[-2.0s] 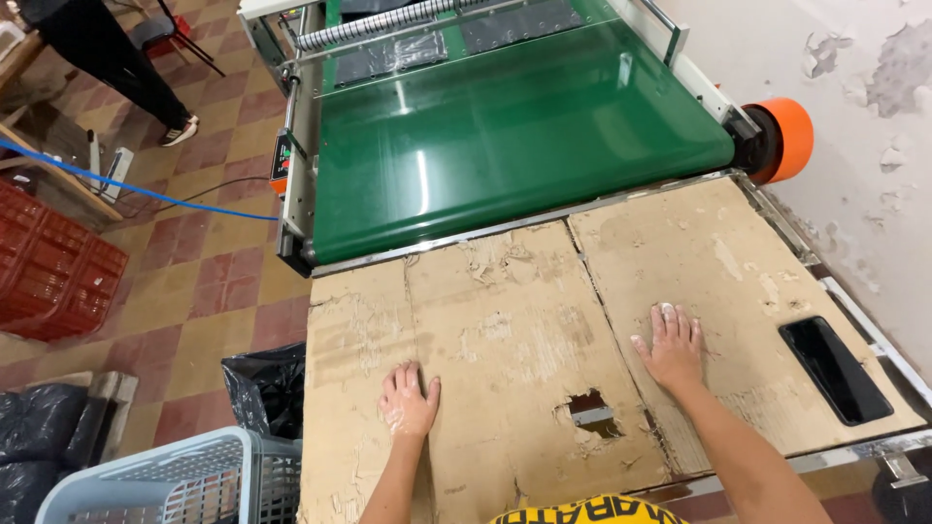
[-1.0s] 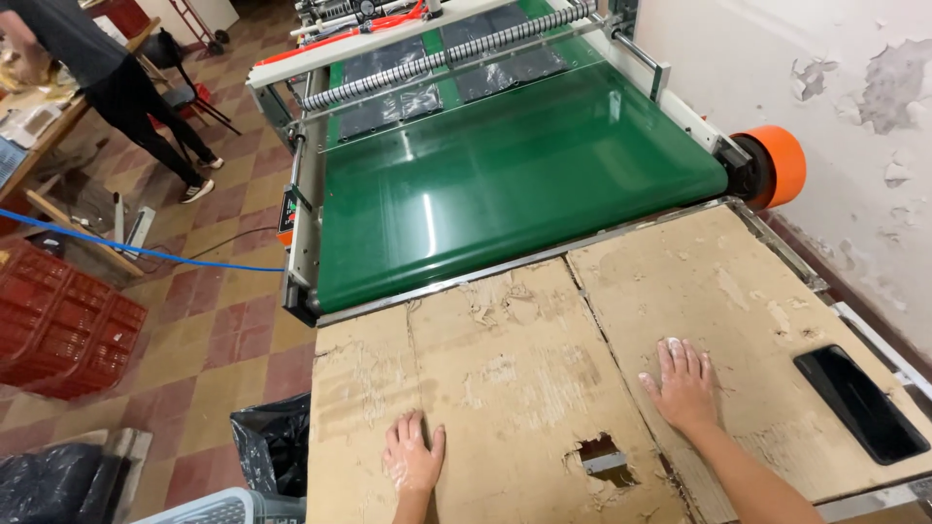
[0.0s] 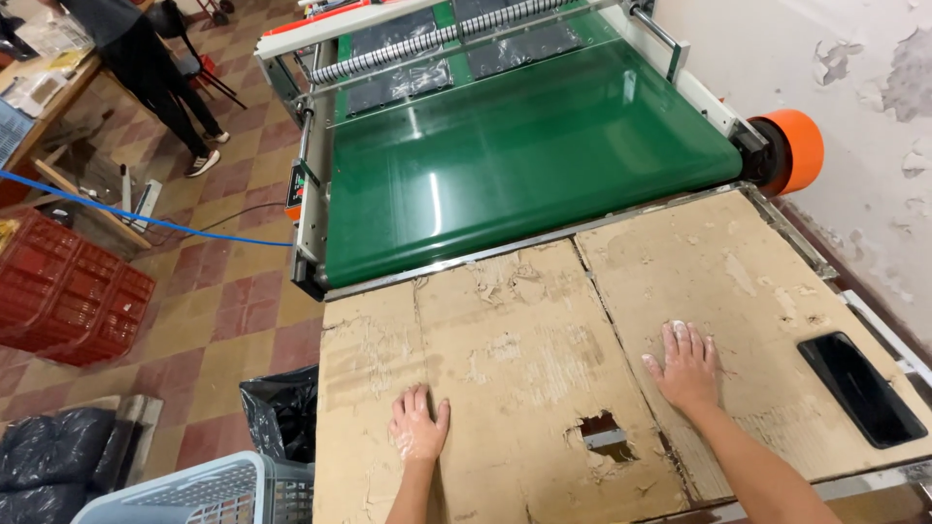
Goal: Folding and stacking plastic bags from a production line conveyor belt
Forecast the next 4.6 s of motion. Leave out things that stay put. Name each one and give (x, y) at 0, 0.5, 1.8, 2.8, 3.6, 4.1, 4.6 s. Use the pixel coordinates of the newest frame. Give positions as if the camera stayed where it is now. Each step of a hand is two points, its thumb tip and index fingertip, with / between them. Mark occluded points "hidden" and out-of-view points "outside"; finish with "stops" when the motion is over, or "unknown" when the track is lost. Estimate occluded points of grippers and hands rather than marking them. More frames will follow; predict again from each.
left hand: (446, 401)/(426, 384) (446, 402)/(426, 384) (445, 402)/(425, 384) (445, 402)/(425, 384) (444, 402)/(424, 383) (518, 435)/(507, 416) (588, 449)/(580, 398)
right hand: (645, 355)/(667, 322) (645, 356)/(668, 323) (645, 355)/(667, 322) (645, 356)/(667, 323) (645, 354)/(667, 321) (604, 381)/(614, 347) (596, 387)/(549, 366)

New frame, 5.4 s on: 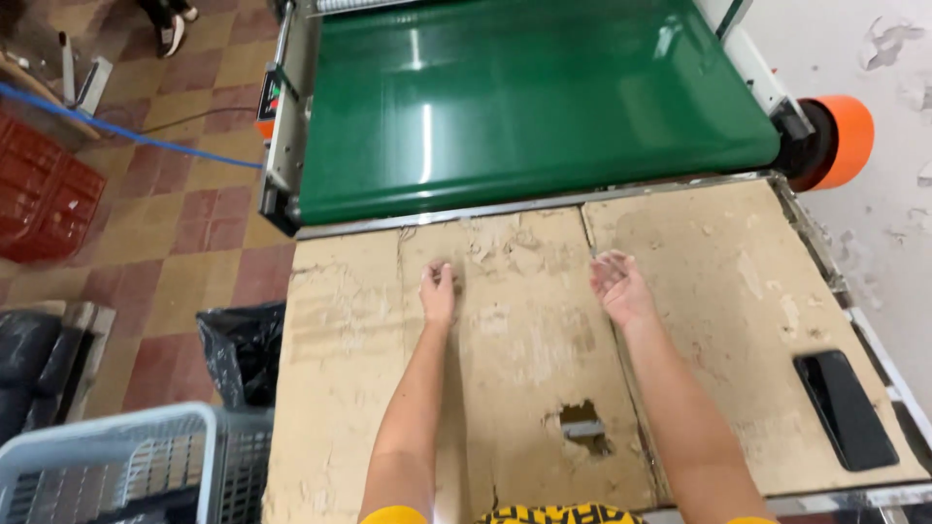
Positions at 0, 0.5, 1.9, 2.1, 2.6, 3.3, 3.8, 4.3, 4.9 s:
black plastic bag stack: outside outside (453, 322) (438, 321) (442, 372) (421, 413) (406, 387) (414, 398) (436, 306)
black plastic bag stack: outside outside (668, 337) stops
left hand: (445, 265)/(443, 264) (427, 221)/(433, 229) (444, 392)/(444, 372) (443, 326)/(446, 317) (451, 503)/(454, 501) (386, 503)/(383, 498) outside (262, 350)/(285, 345) (340, 296)/(331, 292)
right hand: (629, 255)/(613, 255) (625, 225)/(596, 225) (643, 459)/(641, 430) (631, 414)/(626, 406) outside/(542, 484) outside/(515, 456) (513, 518)/(504, 498) (531, 323)/(535, 303) (481, 218)/(510, 207)

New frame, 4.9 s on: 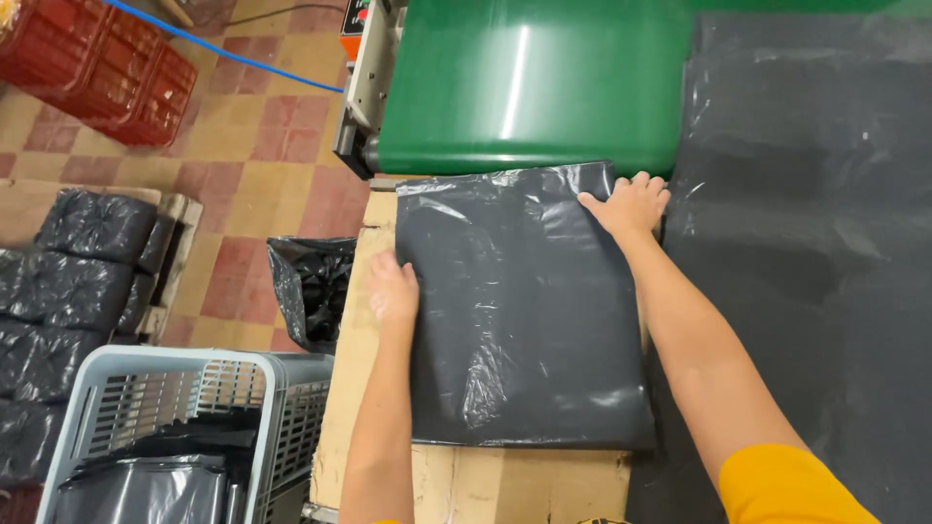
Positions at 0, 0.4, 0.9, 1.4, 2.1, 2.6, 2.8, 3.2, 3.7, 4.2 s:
black plastic bag stack: (521, 309) (518, 316) (512, 388) (513, 379) (496, 389) (503, 379) (486, 436) (465, 400) (465, 423) (465, 423)
black plastic bag stack: (808, 262) (808, 262) (808, 262) (808, 262) (808, 262) (808, 262) (808, 262) (808, 262) (717, 296) (741, 345)
left hand: (411, 265)/(402, 259) (487, 277)/(500, 276) (400, 332)/(395, 328) (410, 318)/(393, 302) (414, 496)/(407, 437) (431, 488)/(422, 480) (433, 459)/(442, 459) (419, 410)/(400, 386) outside outside
right hand: (584, 198)/(621, 189) (591, 212)/(612, 197) (650, 434)/(636, 424) (647, 442)/(635, 443) (501, 406)/(512, 367) (437, 505)/(445, 451) (491, 511)/(497, 484) outside outside outside

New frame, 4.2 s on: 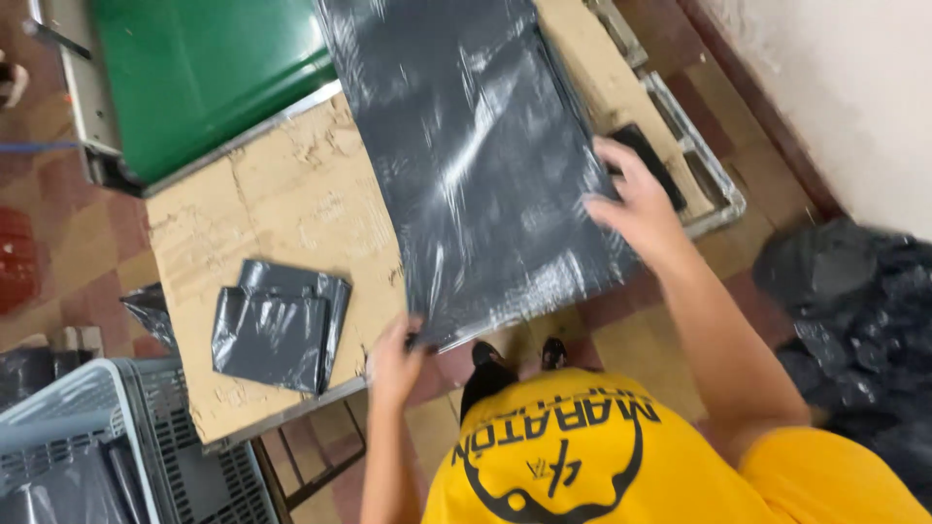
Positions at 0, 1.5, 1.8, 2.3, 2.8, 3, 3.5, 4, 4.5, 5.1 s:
black plastic bag stack: (280, 327) (280, 327) (280, 327) (280, 327) (280, 327) (280, 327) (280, 327) (280, 327) (280, 327) (298, 333)
black plastic bag stack: (481, 160) (474, 145) (461, 168) (467, 179) (471, 172) (478, 178) (524, 215) (530, 203) (516, 230) (284, 303)
left hand: (425, 345)/(422, 327) (467, 127)/(456, 109) (350, 131)/(399, 142) (435, 163)/(409, 136) (428, 240)/(381, 202) (442, 266)/(432, 255) (437, 188)/(470, 228) (473, 172)/(456, 162) (462, 202)/(455, 198) (205, 304)/(200, 305)
right hand: (592, 213)/(606, 163) (467, 21)/(495, 6) (512, 99)/(504, 97) (458, 129)/(448, 116) (495, 155)/(501, 112) (460, 248)/(451, 194) (562, 263)/(573, 280) (549, 225)/(556, 205) (516, 216)/(532, 150) (277, 292)/(277, 274)

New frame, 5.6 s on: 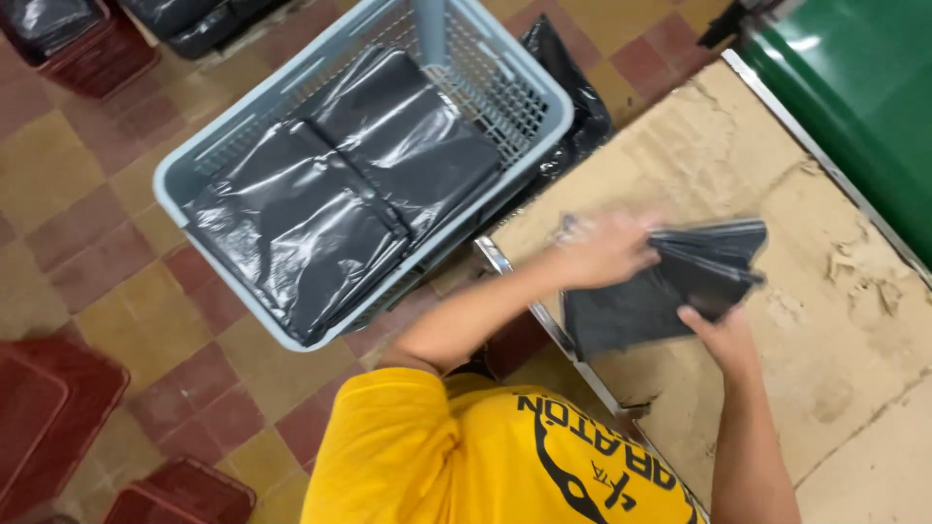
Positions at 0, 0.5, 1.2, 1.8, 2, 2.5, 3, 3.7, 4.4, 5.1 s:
black plastic bag stack: (648, 298) (432, 195) hidden hidden hidden hidden hidden hidden hidden hidden
black plastic bag stack: (663, 279) (443, 182) hidden hidden hidden hidden hidden hidden hidden hidden
black plastic bag stack: outside outside (891, 223) (875, 315) (841, 320) (784, 312) (769, 370) (817, 372) (762, 331) (786, 313)
left hand: (650, 255)/(665, 220) (459, 141)/(450, 118) (738, 323)/(760, 300) (662, 396)/(672, 385) (680, 366)/(732, 360) (767, 317)/(766, 308) (726, 369)/(729, 363) (561, 411)/(602, 395) (800, 166)/(775, 165) (791, 252)/(805, 227)
right hand: (673, 310)/(694, 287) (523, 244)/(536, 217) (886, 316)/(885, 331) (769, 412)/(775, 414) (745, 453)/(758, 461) (739, 452)/(790, 457) (685, 513)/(741, 503) (752, 502)/(805, 487) (923, 393)/(931, 406) outside

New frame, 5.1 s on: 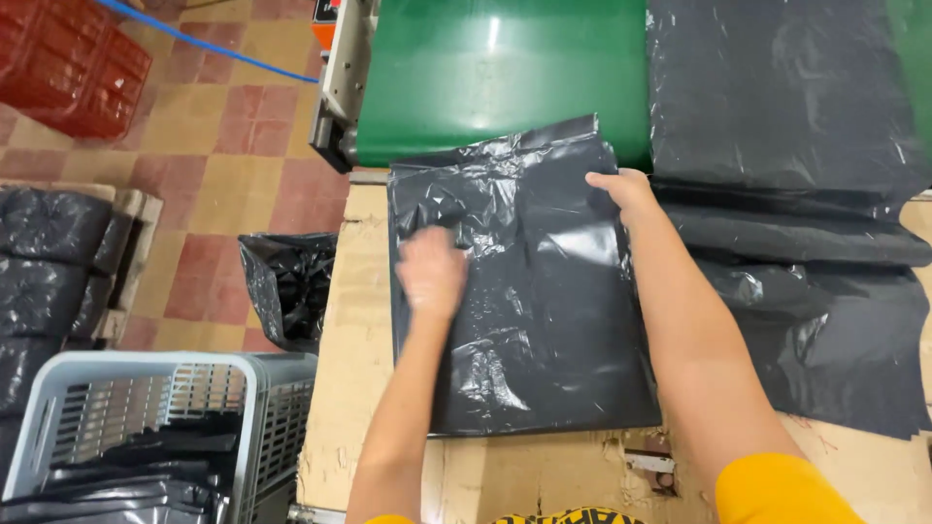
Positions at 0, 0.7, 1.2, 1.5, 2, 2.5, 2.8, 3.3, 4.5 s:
black plastic bag stack: (521, 284) (498, 371) (504, 354) (503, 355) (504, 355) (512, 382) (519, 422) (477, 387) (483, 426)
black plastic bag stack: (794, 211) (794, 211) (794, 211) (794, 211) (794, 211) (794, 211) (794, 211) (798, 219) (783, 395)
left hand: (462, 254)/(444, 237) (384, 301)/(438, 316) (381, 256)/(425, 266) (426, 274)/(410, 277) (489, 323)/(489, 284) (428, 439)/(428, 432) (401, 402)/(440, 417) (403, 356)/(374, 335) (578, 440)/(610, 408)
right hand: (581, 181)/(604, 175) (632, 379)/(619, 364) (635, 381)/(622, 374) (619, 418)/(604, 414) (508, 347)/(513, 306) (453, 474)/(457, 415) (513, 471)/(514, 457) (846, 317)/(883, 305) outside/(915, 492)

